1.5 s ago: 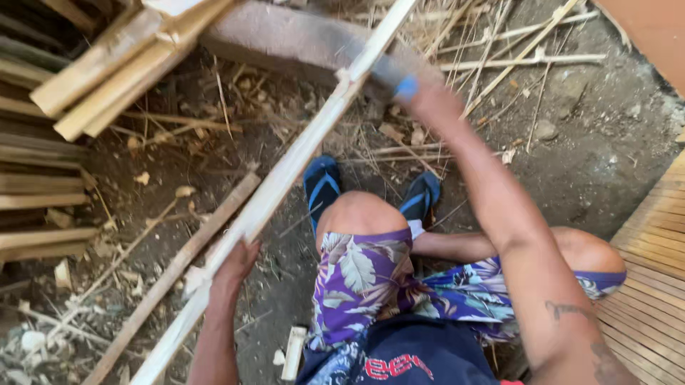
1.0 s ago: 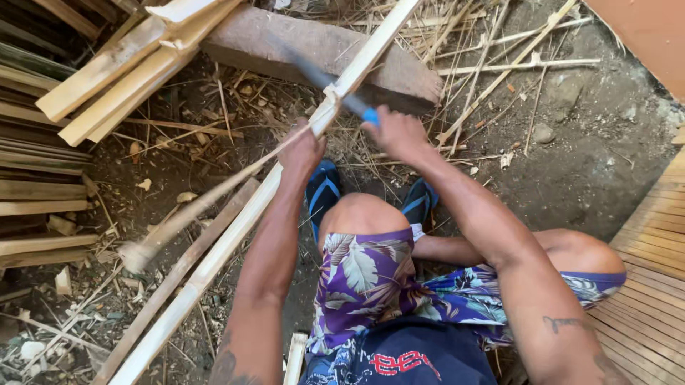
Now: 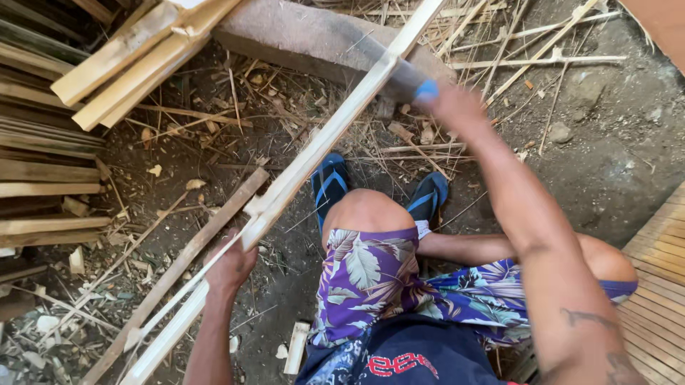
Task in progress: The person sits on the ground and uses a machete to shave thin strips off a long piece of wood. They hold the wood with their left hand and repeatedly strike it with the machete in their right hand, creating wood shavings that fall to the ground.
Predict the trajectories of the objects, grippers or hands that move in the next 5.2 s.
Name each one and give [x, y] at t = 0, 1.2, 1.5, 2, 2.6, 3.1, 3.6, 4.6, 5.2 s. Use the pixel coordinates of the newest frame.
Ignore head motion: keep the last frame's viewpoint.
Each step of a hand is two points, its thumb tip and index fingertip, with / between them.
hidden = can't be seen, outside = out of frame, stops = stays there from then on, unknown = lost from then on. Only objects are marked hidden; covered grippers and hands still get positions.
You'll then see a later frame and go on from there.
machete with blue handle: [391, 66] [398, 61] [329, 102] [312, 161] [388, 73] [297, 148] [418, 52] [358, 98] [455, 95]
long bamboo slat: [280, 192] [297, 176] [303, 173] [291, 180] [275, 196] [277, 191] [278, 181] [291, 192] [277, 181]
thin bamboo strip: [214, 260] [260, 211] [257, 202] [224, 243] hidden hidden [274, 183] hidden [304, 153]
left hand: [262, 242]/[243, 226] [344, 145]/[322, 125] [328, 153]/[318, 144] [274, 214]/[268, 201] [242, 251]/[230, 239] [241, 249]/[229, 233] [306, 200]/[266, 151] [264, 248]/[254, 233] [290, 172]/[290, 157]
right hand: [414, 101]/[436, 93] [423, 109]/[445, 95] [383, 139]/[400, 131] [368, 159]/[385, 142] [413, 117]/[432, 111] [358, 171]/[372, 156] [439, 83]/[454, 92] [447, 72]/[463, 79] [450, 137]/[439, 149]

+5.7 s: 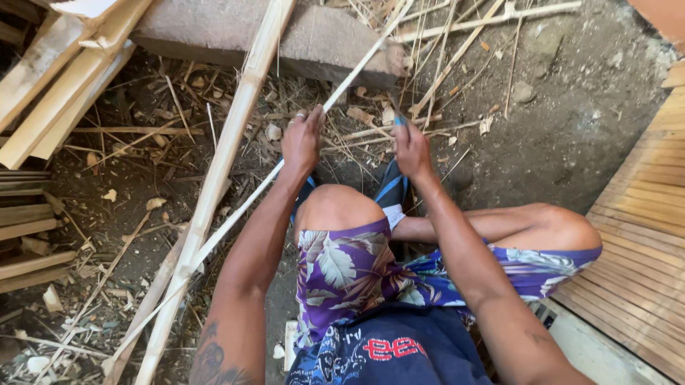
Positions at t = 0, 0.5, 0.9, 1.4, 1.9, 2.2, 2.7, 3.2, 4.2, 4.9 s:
machete with blue handle: [394, 105] [394, 84] [401, 86] [423, 74] [396, 66] [371, 66] [366, 87] [370, 86] [411, 47] [380, 62]
long bamboo slat: [211, 190] [211, 190] [211, 190] [211, 190] [211, 190] [211, 190] [211, 190] [211, 190] [233, 175] [276, 153]
thin bamboo strip: [280, 168] [245, 157] [258, 123] [285, 99] [297, 136] [244, 152] [478, 129] [494, 66] stops
left hand: [320, 122]/[318, 109] outside [249, 147]/[244, 129] [313, 102]/[296, 72] [337, 88]/[337, 86] [322, 100]/[327, 97] [472, 141]/[500, 144] [224, 145]/[203, 120] [244, 179]/[239, 171] [236, 232]/[234, 221]
right hand: [400, 125]/[393, 135] [405, 131]/[385, 147] [404, 133]/[383, 147] [412, 134]/[395, 142] [395, 131]/[388, 129] [383, 121]/[378, 138] [372, 131]/[371, 142] [375, 130]/[371, 141] [428, 79]/[419, 85] [375, 127]/[376, 124]

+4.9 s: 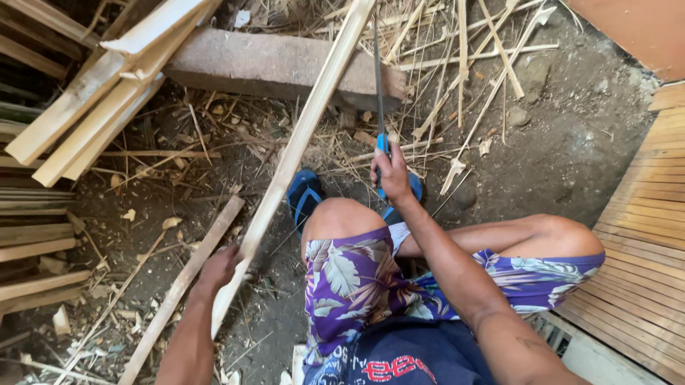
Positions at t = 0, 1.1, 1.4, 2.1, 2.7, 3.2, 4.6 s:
machete with blue handle: [380, 96] [363, 116] [292, 127] [273, 149] [250, 175] [266, 123] [307, 90]
long bamboo slat: [284, 176] [298, 130] [306, 114] [290, 123] [280, 125] [271, 143] [253, 217]
left hand: [239, 256]/[237, 246] [312, 188]/[283, 169] [307, 190]/[286, 178] [285, 217]/[267, 206] [280, 229]/[262, 218] [295, 192]/[275, 182] [274, 233]/[257, 231]
right hand: [376, 155]/[377, 152] [375, 157]/[382, 151] [341, 164]/[355, 156] [332, 146]/[350, 135] [318, 178]/[328, 165] [320, 152]/[337, 143] [341, 125]/[362, 120]

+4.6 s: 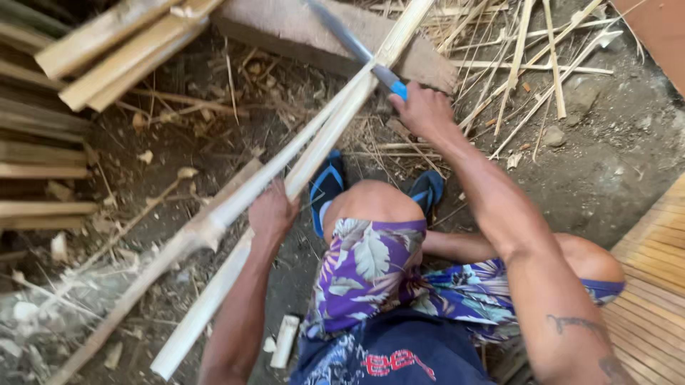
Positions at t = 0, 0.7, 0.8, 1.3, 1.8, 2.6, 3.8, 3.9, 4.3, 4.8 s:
machete with blue handle: [361, 51] [369, 41] [370, 30] [341, 65] [319, 101] [315, 139] [403, 39] [388, 49] [373, 47] [367, 76]
long bamboo slat: [300, 176] [278, 195] [274, 185] [289, 179] [295, 176] [279, 187] [281, 178] [283, 178] [281, 181] [280, 189]
thin bamboo strip: [273, 171] [244, 222] [233, 199] [244, 220] [251, 217] [246, 195] [252, 175] [261, 182] [203, 255] [195, 271]
left hand: [298, 196]/[280, 190] [274, 227]/[255, 204] [276, 214]/[250, 190] [317, 169]/[302, 157] [303, 186]/[287, 178] [261, 230]/[242, 222] [322, 142]/[317, 127] [324, 150]/[311, 130] [272, 218]/[255, 200] [264, 230]/[248, 215]
right hand: [389, 96]/[410, 94] [403, 78]/[425, 77] [402, 76]/[418, 81] [394, 102]/[417, 91] [380, 126]/[400, 112] [383, 147]/[391, 143] [429, 100]/[449, 79] [408, 109]/[428, 103] [409, 96]/[430, 92] [391, 123]/[416, 115]

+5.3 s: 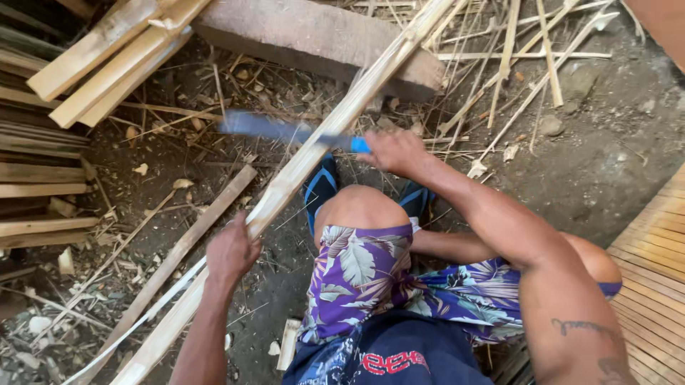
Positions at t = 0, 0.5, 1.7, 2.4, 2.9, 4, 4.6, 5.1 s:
machete with blue handle: [300, 133] [405, 42] [524, 32] [473, 79] [416, 83] [487, 98] [449, 88] [420, 85]
long bamboo slat: [278, 192] [275, 201] [287, 193] [276, 178] stops
thin bamboo strip: [193, 273] [258, 195] [278, 189] [295, 164] [301, 161] [355, 119] [354, 111] [390, 93]
left hand: [254, 241]/[241, 226] [276, 214]/[243, 175] [227, 284]/[208, 273] [348, 120]/[352, 105] [362, 108]/[363, 101] [268, 195]/[267, 191] [340, 133]/[339, 121] [365, 127]/[366, 124]
right hand: [376, 141]/[392, 130] [429, 83]/[443, 83] [510, 48]/[503, 69] [459, 133]/[440, 141] [418, 134]/[412, 149] [453, 147]/[436, 150] [435, 147]/[427, 145] [424, 130]/[427, 136]

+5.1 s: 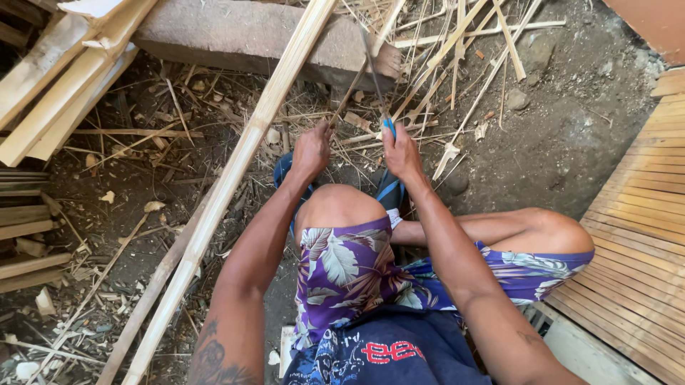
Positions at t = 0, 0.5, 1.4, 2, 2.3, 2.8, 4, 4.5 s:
machete with blue handle: [376, 83] [366, 73] [419, 74] [390, 89] [358, 63] [273, 102] [333, 38] outside
long bamboo slat: [222, 192] [222, 192] [222, 198] [231, 200] [234, 193] [258, 161] [244, 190] [253, 193]
thin bamboo strip: [348, 94] [376, 117] hidden hidden hidden hidden hidden hidden
left hand: [328, 131]/[329, 127] [339, 80]/[362, 66] [208, 237]/[191, 236] [227, 227]/[210, 212] [246, 197]/[238, 182] [280, 154]/[272, 145] [245, 216]/[236, 205] [225, 249]/[216, 234]
right hand: [385, 127]/[391, 132] [374, 139]/[366, 148] [407, 117]/[407, 121] [390, 136]/[391, 138] [373, 113]/[385, 108] [325, 132]/[343, 124] [375, 69]/[402, 64] [425, 19]/[451, 20]

